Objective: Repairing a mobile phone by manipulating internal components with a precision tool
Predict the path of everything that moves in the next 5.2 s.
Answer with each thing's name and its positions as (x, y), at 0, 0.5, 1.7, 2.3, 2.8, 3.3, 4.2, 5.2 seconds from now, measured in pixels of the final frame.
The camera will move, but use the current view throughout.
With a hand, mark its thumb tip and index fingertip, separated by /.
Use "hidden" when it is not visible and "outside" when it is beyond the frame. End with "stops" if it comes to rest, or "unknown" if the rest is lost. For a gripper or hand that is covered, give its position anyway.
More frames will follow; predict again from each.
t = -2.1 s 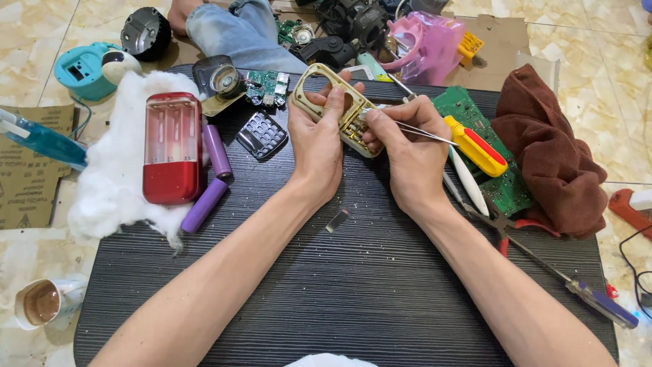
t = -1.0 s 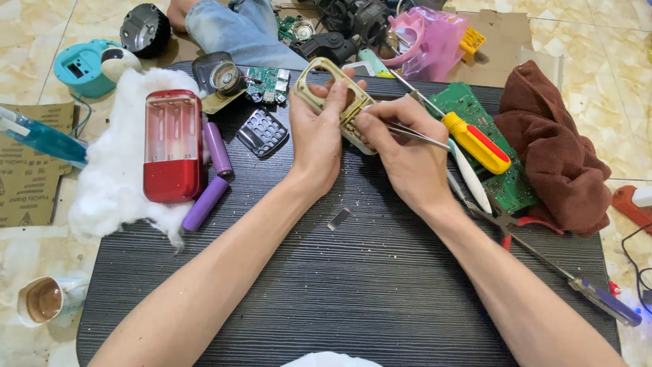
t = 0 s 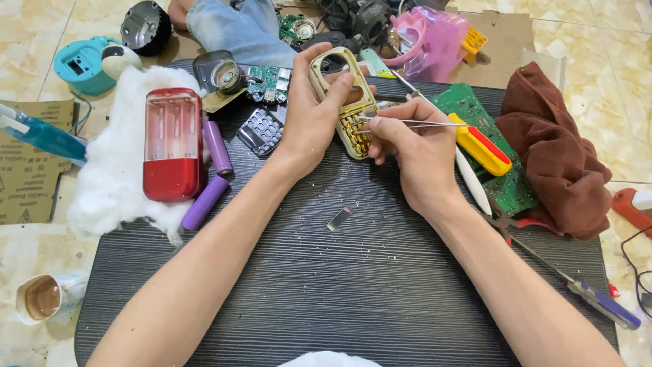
gold phone casing with keypad: (346, 103) (346, 102) (345, 106) (344, 106) (345, 113) (348, 123) stops
left hand: (349, 79)/(331, 48) (346, 80)/(322, 54) (345, 85)/(317, 63) (344, 86)/(316, 64) (341, 95)/(311, 70) (351, 93)/(325, 90) (353, 91)/(332, 94) (355, 88)/(331, 103)
right hand: (376, 125)/(385, 120) (384, 115)/(390, 116) (383, 118)/(395, 121) (385, 115)/(397, 118) (395, 113)/(407, 114) (387, 117)/(399, 115) (380, 119)/(391, 120) (372, 120)/(381, 122)

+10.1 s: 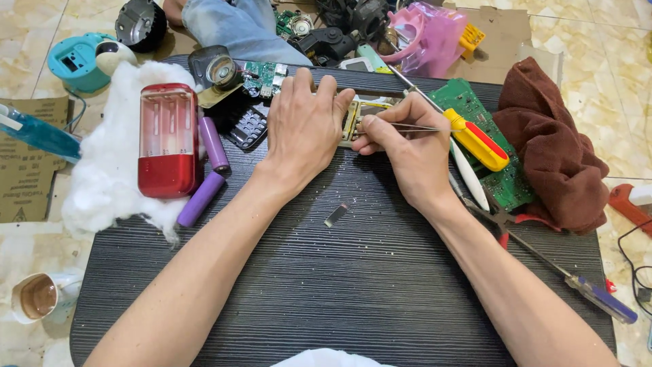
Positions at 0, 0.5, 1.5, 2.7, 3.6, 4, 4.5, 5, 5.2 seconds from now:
metal tweezers: (399, 127) (399, 126) (422, 123) (419, 122) stops
left hand: (353, 86)/(327, 102) (348, 91)/(329, 93) (359, 155)/(351, 101) (378, 155)/(348, 104) (375, 151)/(349, 106) (370, 150)/(348, 105) stops
right hand: (368, 116)/(378, 121) (368, 120)/(386, 127) (381, 112)/(397, 113) (379, 109)/(391, 113) (382, 108)/(393, 113) (382, 104)/(394, 110) (379, 108)/(391, 114) stops

